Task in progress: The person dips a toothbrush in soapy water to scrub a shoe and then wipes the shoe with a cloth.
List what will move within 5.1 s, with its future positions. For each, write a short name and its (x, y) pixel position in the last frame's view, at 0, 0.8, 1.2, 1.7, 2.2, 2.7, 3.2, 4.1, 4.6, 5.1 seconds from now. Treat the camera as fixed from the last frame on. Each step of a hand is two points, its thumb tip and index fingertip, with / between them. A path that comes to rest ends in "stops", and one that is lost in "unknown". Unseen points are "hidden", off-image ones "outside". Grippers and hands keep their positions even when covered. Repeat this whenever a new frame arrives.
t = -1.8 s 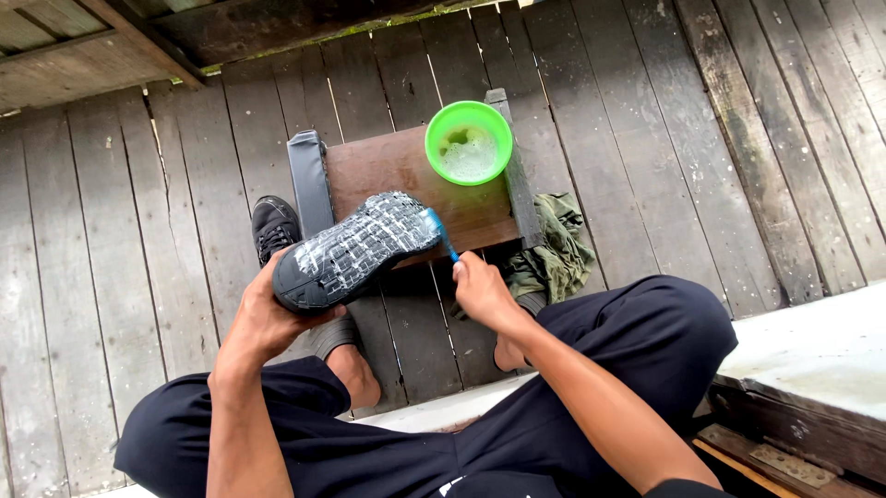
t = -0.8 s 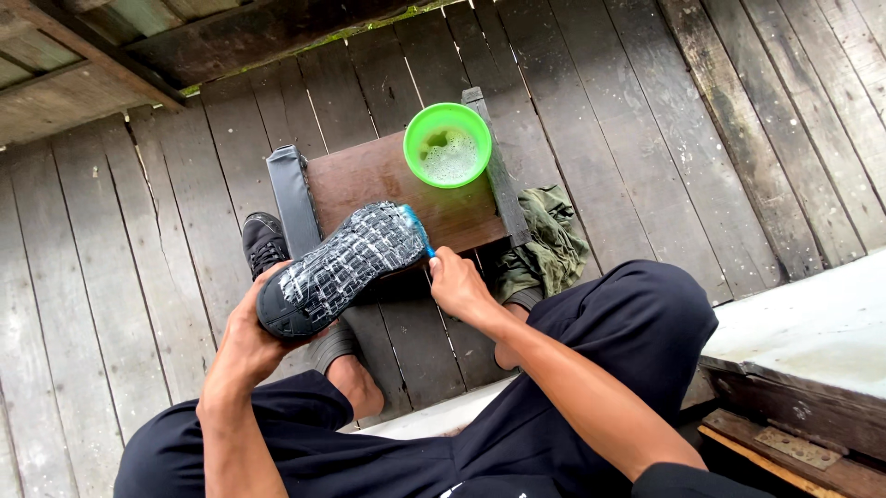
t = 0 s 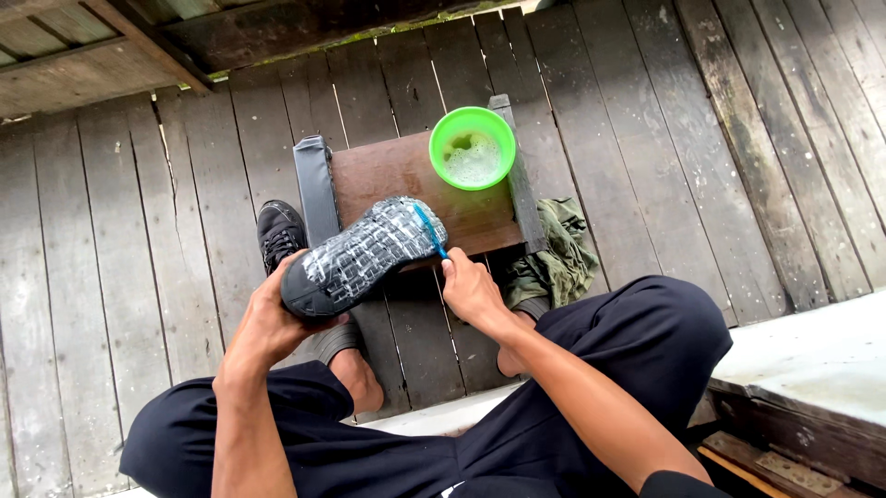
black shoe with soapy sole: (360, 257) (362, 259) (366, 261) (357, 246) (368, 245) (367, 242) (368, 242) (365, 244) (366, 247) (368, 239)
blue toothbrush: (433, 235) (409, 268) (424, 249) (423, 245) (427, 236) (430, 233) (418, 243) (413, 247) (434, 229) (422, 237)
left hand: (345, 326)/(320, 252) (353, 322)/(326, 247) (362, 331)/(334, 249) (365, 294)/(318, 231) (380, 288)/(315, 223) (369, 288)/(305, 224) (364, 290)/(302, 232) (366, 287)/(306, 254) (374, 291)/(312, 264) (359, 287)/(304, 220)
right hand: (449, 267)/(448, 275) (436, 294)/(438, 300) (442, 284)/(444, 291) (442, 270)/(441, 283) (447, 266)/(447, 279) (447, 266)/(445, 279) (441, 271)/(442, 282) (434, 276)/(435, 289) (446, 264)/(448, 279) (445, 266)/(443, 281)

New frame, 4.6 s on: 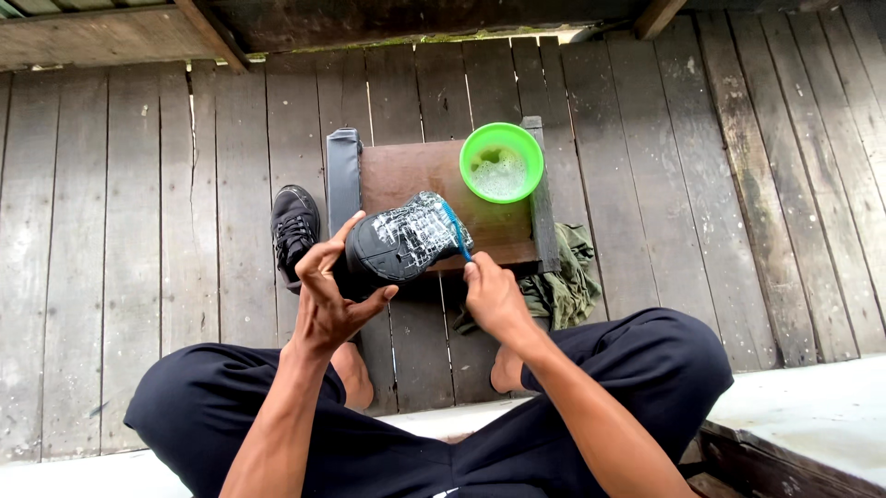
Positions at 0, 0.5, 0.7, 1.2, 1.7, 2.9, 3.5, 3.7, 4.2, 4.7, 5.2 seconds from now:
black shoe with soapy sole: (403, 242) (404, 235) (405, 246) (405, 258) (402, 242) (393, 263) (384, 265) (385, 267) (397, 263) (388, 262) (388, 260)
blue toothbrush: (460, 235) (449, 241) (427, 258) (451, 248) (447, 252) (437, 275) (444, 259) (457, 254) (439, 262) (456, 250) (445, 259)
left hand: (403, 287)/(349, 251) (389, 280)/(345, 207) (403, 298)/(344, 207) (400, 315)/(362, 242) (393, 305)/(376, 227) (389, 317)/(360, 251) (382, 317)/(352, 252) (382, 325)/(354, 257) (389, 318)/(365, 251) (383, 320)/(358, 257) (381, 317)/(356, 251)
right hand: (467, 271)/(466, 286) (467, 273)/(462, 287) (453, 287)/(451, 295) (466, 284)/(465, 292) (462, 284)/(461, 291) (461, 302)/(463, 310) (466, 292)/(465, 306) (469, 286)/(469, 297) (457, 293)/(459, 298) (464, 285)/(467, 290) (465, 288)/(467, 297)

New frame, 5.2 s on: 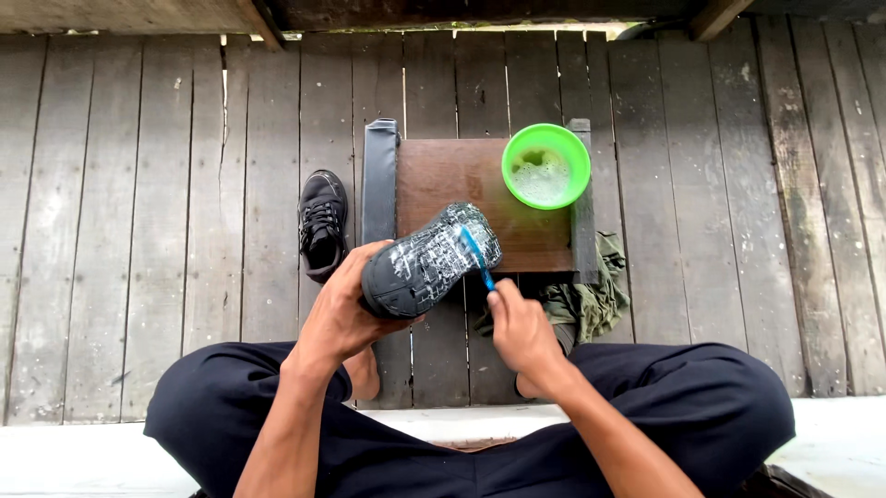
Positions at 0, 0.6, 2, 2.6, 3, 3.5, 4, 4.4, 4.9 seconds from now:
blue toothbrush: (479, 260) (481, 261) (501, 247) (498, 247) (491, 242) (498, 238) (463, 267) (490, 258) (469, 270)
right hand: (499, 292)/(498, 301) (498, 292)/(496, 304) (507, 284)/(509, 290) (501, 284)/(502, 290) (499, 276)/(494, 288) (504, 273)/(499, 287) (492, 292)/(489, 302) (499, 292)/(499, 304) (491, 300)/(492, 313)

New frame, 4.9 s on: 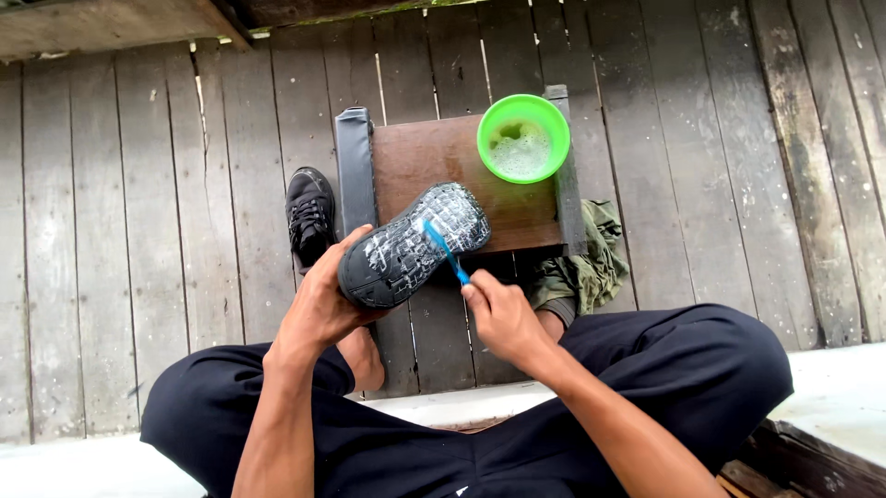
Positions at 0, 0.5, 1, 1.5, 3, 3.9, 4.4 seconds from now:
blue toothbrush: (448, 255) (484, 230) (448, 258) (461, 256) (448, 253) (462, 251) (444, 261)
right hand: (473, 283)/(477, 296) (487, 268)/(491, 281) (472, 282)/(475, 292) (489, 283)/(493, 301) (478, 290)/(485, 297) (480, 287)/(487, 295) (470, 289)/(476, 298)

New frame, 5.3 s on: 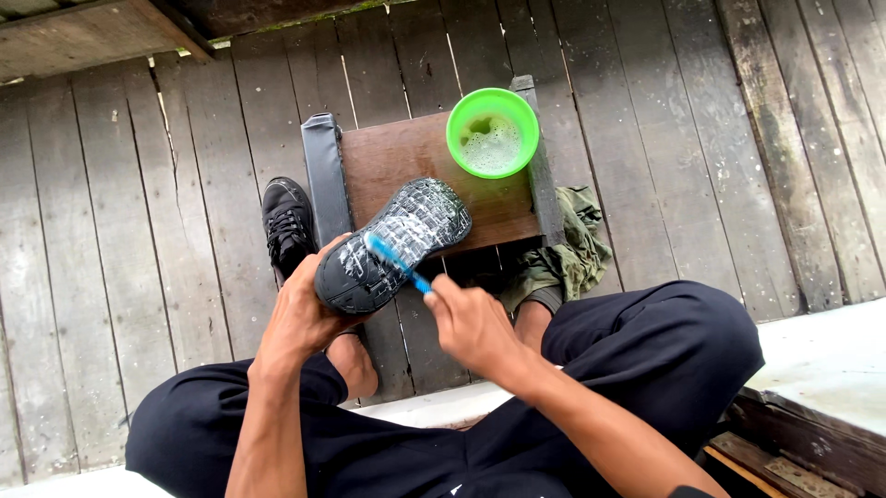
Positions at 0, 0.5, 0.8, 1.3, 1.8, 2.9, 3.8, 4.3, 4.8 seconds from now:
black shoe with soapy sole: (392, 246) (391, 245) (387, 246) (381, 245) (375, 240) (374, 242) (384, 249) (388, 250) (392, 253)
blue toothbrush: (401, 266) (437, 251) (445, 248) (418, 271) (427, 248) (422, 239) (421, 243) (395, 279) (413, 265)
left hand: (378, 314)/(351, 228) (383, 314)/(352, 229) (383, 310)/(350, 229) (387, 303)/(352, 240) (381, 290)/(337, 236) (379, 295)/(328, 243) (392, 303)/(346, 244) stops
right hand: (440, 294)/(447, 302) (451, 291)/(460, 297) (461, 287)/(466, 299) (444, 298)/(454, 307) (452, 283)/(461, 298) (440, 281)/(451, 293) (442, 287)/(453, 295) (428, 304)/(440, 312) (443, 299)/(458, 306)

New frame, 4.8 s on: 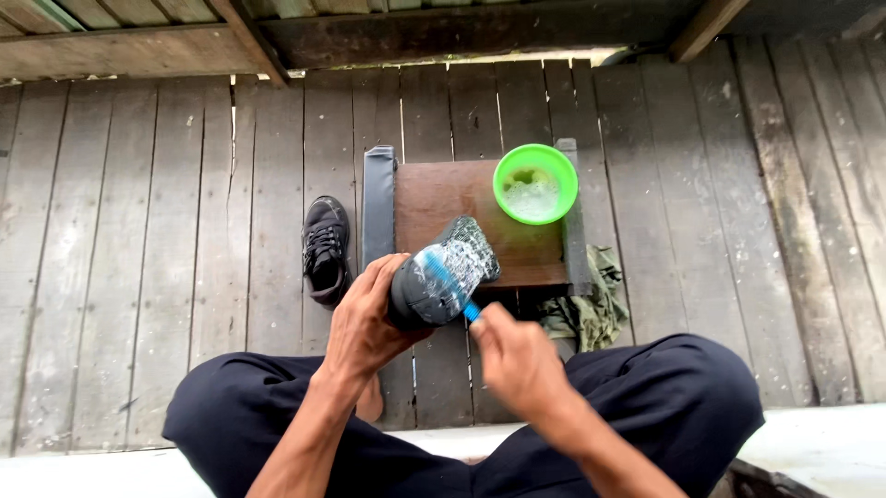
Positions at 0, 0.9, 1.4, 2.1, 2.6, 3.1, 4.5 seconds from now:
black shoe with soapy sole: (442, 274) (435, 266) (432, 264) (428, 263) (426, 262) (420, 266) (418, 267)
blue toothbrush: (455, 289) (447, 301) (467, 278) (460, 283) (465, 279) (478, 273) (499, 269)
left hand: (432, 323)/(410, 258) (433, 314)/(401, 252) (435, 313)/(394, 253) (434, 311)/(389, 250) (427, 313)/(383, 256) (421, 319)/(383, 258) (410, 314)/(368, 254)
right hand: (480, 325)/(491, 334) (476, 334)/(485, 346) (480, 318)/(489, 328) (477, 318)/(483, 329) (478, 315)/(482, 322) (496, 303)/(498, 311) (503, 300)/(499, 310)

